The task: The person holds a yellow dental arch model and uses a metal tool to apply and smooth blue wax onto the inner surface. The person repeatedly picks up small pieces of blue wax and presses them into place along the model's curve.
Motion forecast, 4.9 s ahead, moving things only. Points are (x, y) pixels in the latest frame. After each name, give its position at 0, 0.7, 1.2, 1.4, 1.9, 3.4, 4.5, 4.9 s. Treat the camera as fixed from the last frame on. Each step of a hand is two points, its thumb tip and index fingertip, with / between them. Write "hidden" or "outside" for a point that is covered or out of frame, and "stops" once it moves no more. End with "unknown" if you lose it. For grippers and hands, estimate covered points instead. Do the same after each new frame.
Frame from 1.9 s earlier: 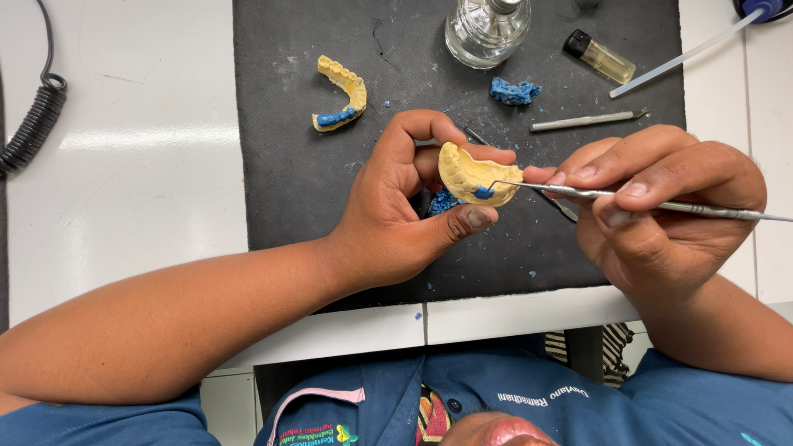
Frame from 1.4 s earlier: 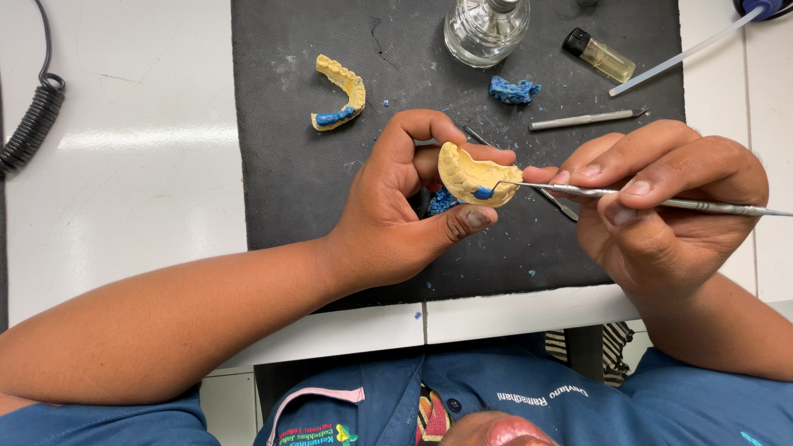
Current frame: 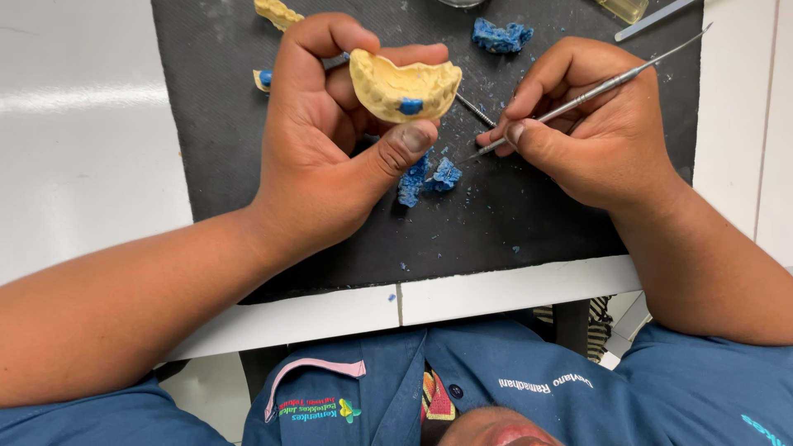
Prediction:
yellow dental model with one blue wax tooth: (404, 88) (422, 140) (402, 118) (392, 86) (416, 83) (439, 117) stops
double-ended metal wax tool with hooked tip: (590, 94) (571, 109) (637, 23) outside outside (665, 121) (665, 120) (682, 113)
left hand: (422, 135)/(369, 62) (428, 187)/(390, 104) (419, 170)/(369, 83) (415, 131)/(359, 51) (430, 127)/(381, 54) (458, 170)/(407, 91) stops
right hand: (515, 118)/(526, 118) (499, 137)/(510, 137) (611, 13)/(609, 15) outside outside (626, 129)/(636, 98) (644, 110)/(648, 95) (676, 105)/(674, 89)

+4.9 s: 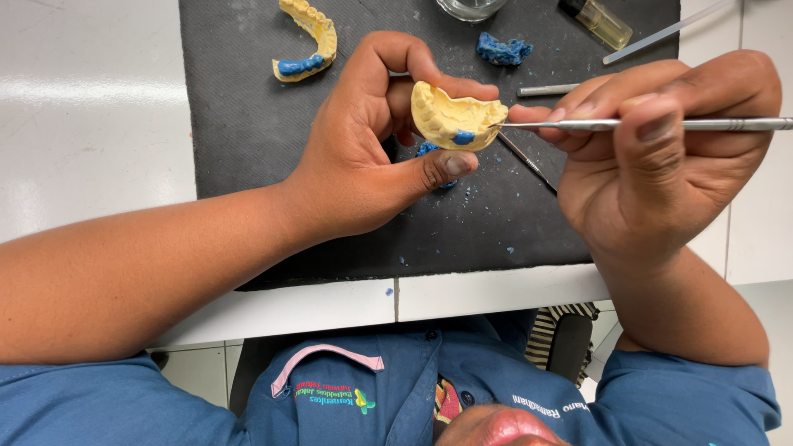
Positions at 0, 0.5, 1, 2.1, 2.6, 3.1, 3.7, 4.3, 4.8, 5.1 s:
yellow dental model with one blue wax tooth: (457, 119) (481, 188) (463, 140) (441, 103) (432, 101) (433, 107) (416, 116) (417, 115) (425, 106) (423, 119)
double-ended metal wax tool with hooked tip: (663, 124) (646, 55) (599, 102) (642, 88) (706, 59) (777, 27) outside outside outside (712, 66)
left hand: (466, 168)/(428, 92) (474, 192)/(457, 165) (466, 164)/(429, 113) (458, 145)/(412, 86) (452, 138)/(404, 89) (447, 147)/(404, 87) (426, 154)/(395, 88) (430, 158)/(395, 80) (436, 153)/(390, 74) (441, 166)/(396, 85)
right hand: (659, 116)/(656, 105) (630, 56)/(622, 60) (523, 117)/(548, 116) (553, 105)/(583, 103) outside outside outside outside outside (694, 73)/(661, 67)

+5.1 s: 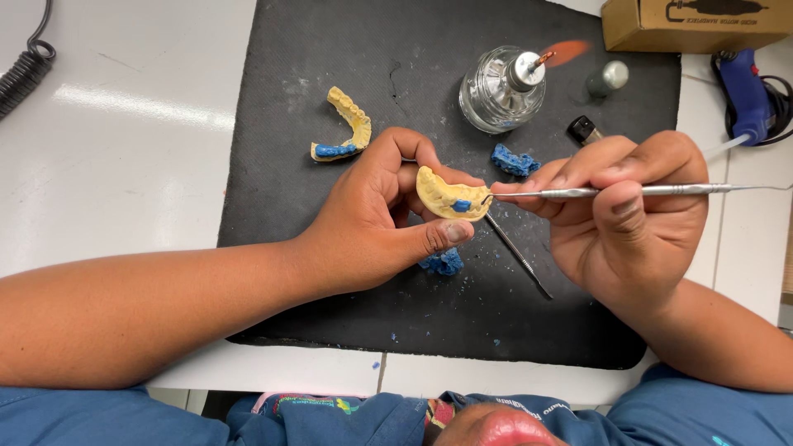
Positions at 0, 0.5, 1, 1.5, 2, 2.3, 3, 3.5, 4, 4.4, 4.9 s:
yellow dental model with one blue wax tooth: (452, 197) (451, 201) (452, 204) (450, 205) (449, 206) (449, 206) (451, 210) (450, 210) (451, 203) (453, 194) (440, 225)
double-ended metal wax tool with hooked tip: (638, 191) (613, 200) (613, 203) (611, 204) (609, 204) (611, 204) (618, 202) (615, 204) (636, 188) (596, 211) (577, 215)
left hand: (462, 232)/(436, 172) (460, 234)/(433, 179) (462, 237)/(436, 179) (462, 239)/(434, 181) (459, 240)/(434, 181) (459, 238)/(433, 183) (462, 242)/(436, 184) (460, 242)/(435, 184) (457, 235)/(435, 179) (439, 217)/(461, 148) (407, 204)/(495, 201)
right hand: (628, 194)/(609, 187) (588, 207)/(586, 186) (584, 208)/(583, 191) (581, 210)/(581, 193) (584, 209)/(580, 193) (586, 207)/(581, 195) (596, 201)/(590, 192) (589, 203)/(584, 194) (636, 181)/(624, 175) (534, 205)/(555, 183) (514, 209)/(533, 191)

